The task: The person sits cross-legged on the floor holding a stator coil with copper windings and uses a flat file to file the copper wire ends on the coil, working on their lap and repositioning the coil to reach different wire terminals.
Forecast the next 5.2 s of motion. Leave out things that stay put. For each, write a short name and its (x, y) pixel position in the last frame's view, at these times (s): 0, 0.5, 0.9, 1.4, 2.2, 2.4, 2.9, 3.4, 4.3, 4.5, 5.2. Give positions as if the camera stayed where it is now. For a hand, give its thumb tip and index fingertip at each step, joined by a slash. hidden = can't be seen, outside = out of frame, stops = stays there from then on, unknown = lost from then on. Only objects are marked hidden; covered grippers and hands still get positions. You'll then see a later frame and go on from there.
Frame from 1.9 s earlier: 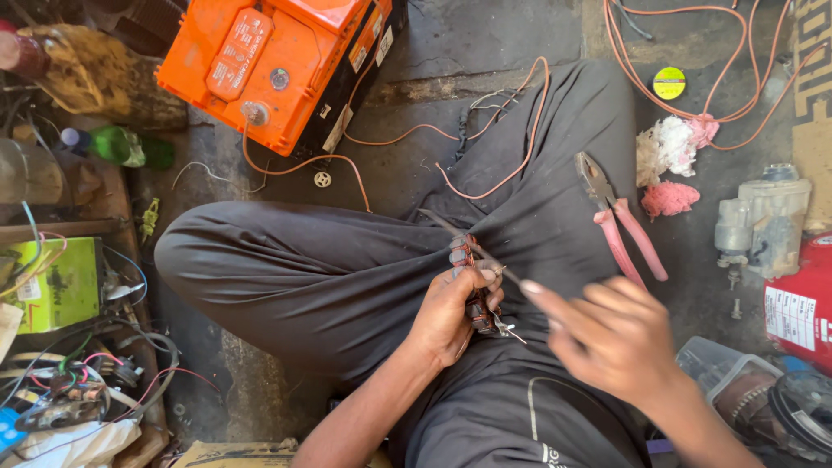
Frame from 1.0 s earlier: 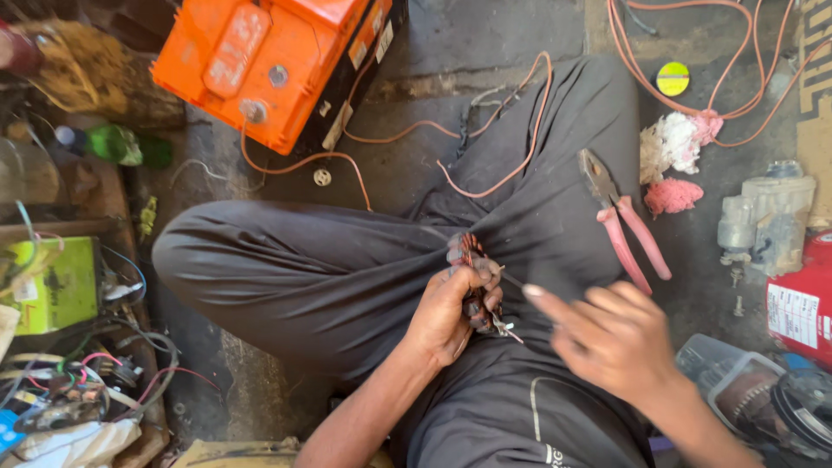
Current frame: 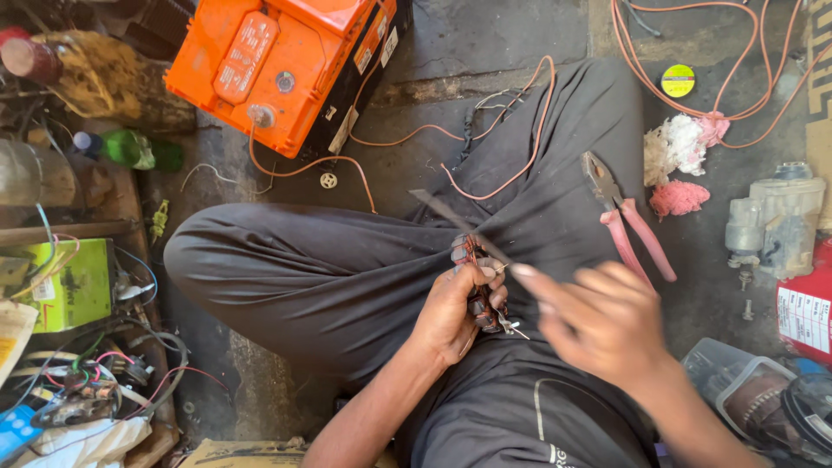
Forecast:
flat metal file: (497, 254) (575, 271) (541, 277) (484, 257) (572, 272) (541, 262) (500, 256) (550, 269) (540, 262) (482, 259) (542, 278)
right hand: (554, 301)/(529, 265) (607, 314)/(583, 277) (584, 313)/(556, 276) (548, 302)/(517, 265) (608, 316)/(583, 277) (584, 302)/(564, 269) (547, 290)/(520, 258) (593, 306)/(564, 273) (578, 295)/(558, 264) (544, 301)/(516, 268) (586, 311)/(562, 275)

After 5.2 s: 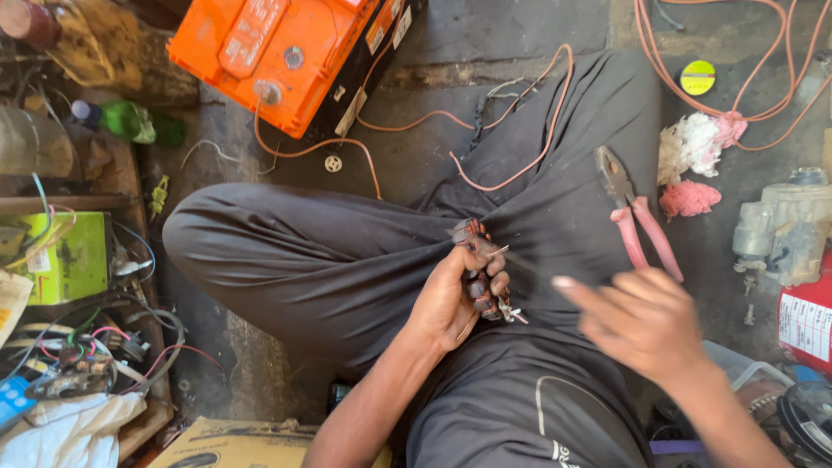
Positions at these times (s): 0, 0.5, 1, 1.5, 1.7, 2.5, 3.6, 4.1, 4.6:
copper-wound stator coil: (478, 270) (479, 272) (479, 270) (483, 270) (480, 269) (508, 247) (459, 238) (449, 246) (439, 241)
flat metal file: (546, 274) (492, 255) (476, 245) (538, 257) (488, 246) (551, 233) (493, 184) (476, 169) (460, 186)
left hand: (481, 262)/(483, 257) (480, 264)/(485, 260) (480, 261)/(486, 259) (484, 261)/(488, 258) (481, 259)/(485, 258) (499, 257)/(469, 222) (475, 200)/(479, 206) (464, 197)/(473, 207) (459, 193)/(468, 204)
right hand: (588, 309)/(566, 272) (550, 299)/(526, 262) (537, 290)/(510, 256) (578, 293)/(558, 263) (541, 286)/(516, 255) (561, 267)/(566, 222) (502, 214)/(505, 173) (489, 200)/(489, 158) (479, 218)/(473, 184)

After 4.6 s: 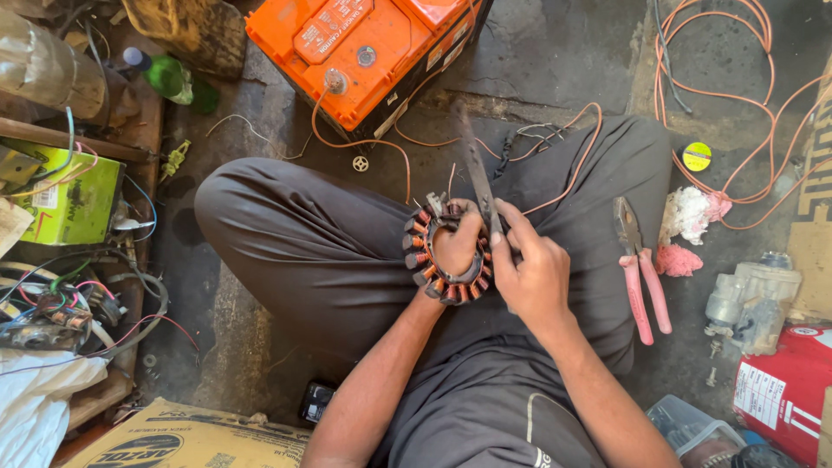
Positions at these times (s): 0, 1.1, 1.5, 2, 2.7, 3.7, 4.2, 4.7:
flat metal file: (486, 203) (492, 221) (603, 254) (498, 214) (494, 222) (495, 206) (526, 241) (517, 257)
left hand: (478, 210)/(485, 222) (485, 215)/(493, 227) (479, 218)/(488, 229) (495, 226)/(498, 229) (489, 221)/(494, 227) (494, 226)/(497, 231) (483, 218)/(486, 225) (482, 218)/(482, 226)
right hand: (498, 236)/(499, 203) (515, 263)/(506, 230) (605, 297)/(600, 263) (506, 253)/(506, 215) (510, 262)/(507, 227) (506, 239)/(505, 206) (533, 278)/(533, 245) (533, 288)/(523, 254)

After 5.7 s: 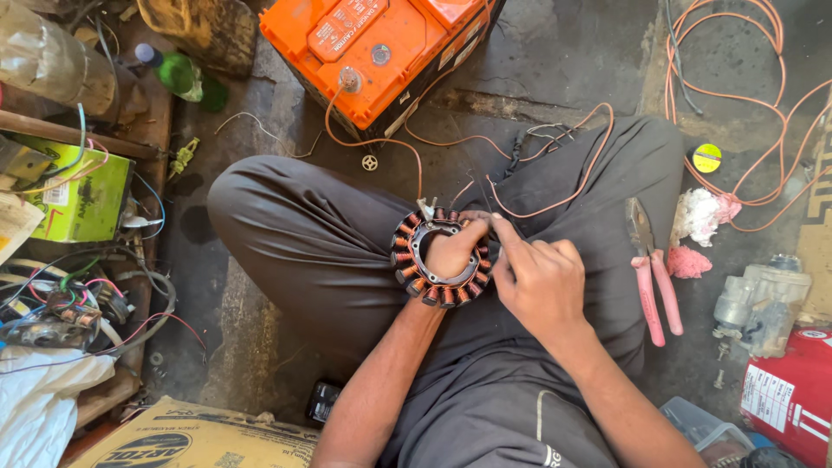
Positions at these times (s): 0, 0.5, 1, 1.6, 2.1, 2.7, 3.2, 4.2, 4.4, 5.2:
flat metal file: (491, 216) (527, 236) (570, 262) (527, 252) (497, 225) (495, 219) (495, 210) (546, 259) (520, 221) (494, 208)
left hand: (490, 217)/(491, 221) (491, 221)/(488, 227) (489, 219)/(488, 226) (490, 224)/(491, 229) (488, 223)/(490, 228) (486, 221)/(491, 226) (491, 222)/(497, 228) (489, 221)/(488, 229) (481, 226)/(483, 232) (491, 237)/(497, 247)
right hand: (510, 253)/(501, 217) (542, 270)/(538, 237) (578, 297)/(569, 264) (546, 290)/(535, 257) (525, 270)/(513, 235) (520, 268)/(509, 231) (515, 255)/(510, 221) (558, 300)/(552, 265) (533, 264)/(534, 228) (518, 259)/(514, 226)

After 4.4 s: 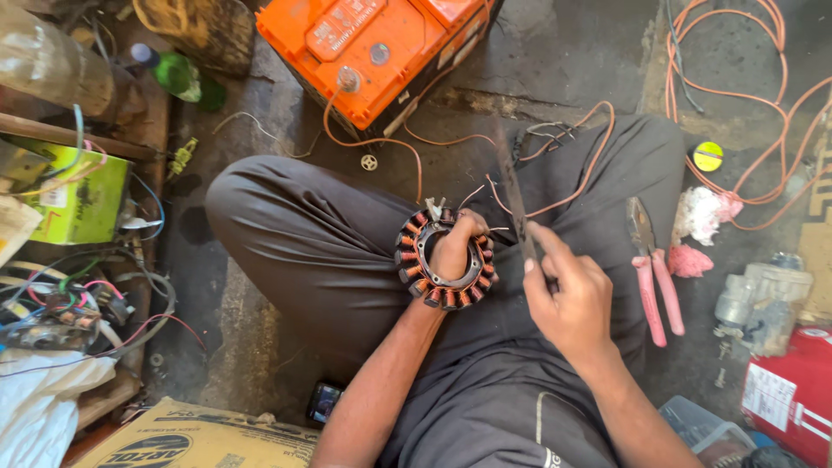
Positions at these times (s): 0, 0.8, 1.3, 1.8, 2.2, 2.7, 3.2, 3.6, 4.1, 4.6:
copper-wound stator coil: (446, 259) (444, 262) (461, 313) (441, 318) (450, 324) (448, 310) (454, 311) (453, 313) (449, 311) (449, 306)
flat metal file: (520, 221) (493, 208) (494, 293) (657, 261) (492, 288) (565, 297) (586, 299) (512, 285) (522, 289) (573, 300)
left hand: (481, 226)/(483, 232) (491, 237)/(497, 247) (517, 288)/(517, 309) (500, 295)/(504, 306) (506, 299)/(521, 301) (503, 283)/(507, 291) (511, 289)/(512, 298) (509, 288)/(507, 301) (502, 286)/(511, 290) (502, 281)/(519, 283)
right hand: (534, 264)/(535, 228) (519, 259)/(514, 226) (550, 329)/(523, 301) (675, 304)/(661, 265) (549, 334)/(530, 301) (599, 323)/(588, 292) (620, 337)/(604, 299) (568, 329)/(551, 295) (574, 324)/(556, 295) (608, 326)/(593, 297)

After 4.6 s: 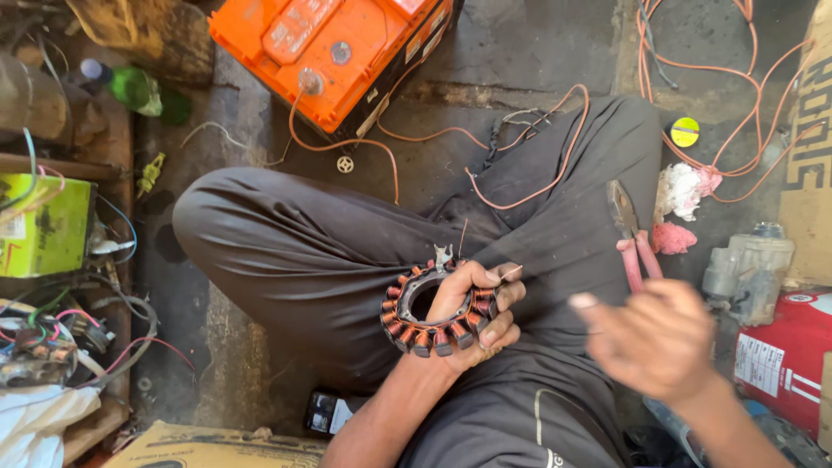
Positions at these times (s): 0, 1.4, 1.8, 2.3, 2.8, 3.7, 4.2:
copper-wound stator coil: (438, 308) (432, 308) (429, 304) (419, 302) (426, 301) (435, 295) (433, 296)
flat metal file: (562, 291) (480, 264) (570, 279) (585, 272) (531, 280) (513, 274) (565, 281)
left hand: (490, 278)/(506, 279) (484, 277)/(495, 277) (480, 274)/(492, 273) (471, 269)/(482, 269) (481, 271)/(482, 281) (486, 266)/(488, 272) (484, 266)/(484, 273)
right hand: (599, 315)/(581, 287) (541, 312)/(527, 278) (598, 310)/(582, 277) (606, 307)/(589, 276) (567, 320)/(551, 283) (555, 312)/(540, 281) (593, 316)/(583, 285)

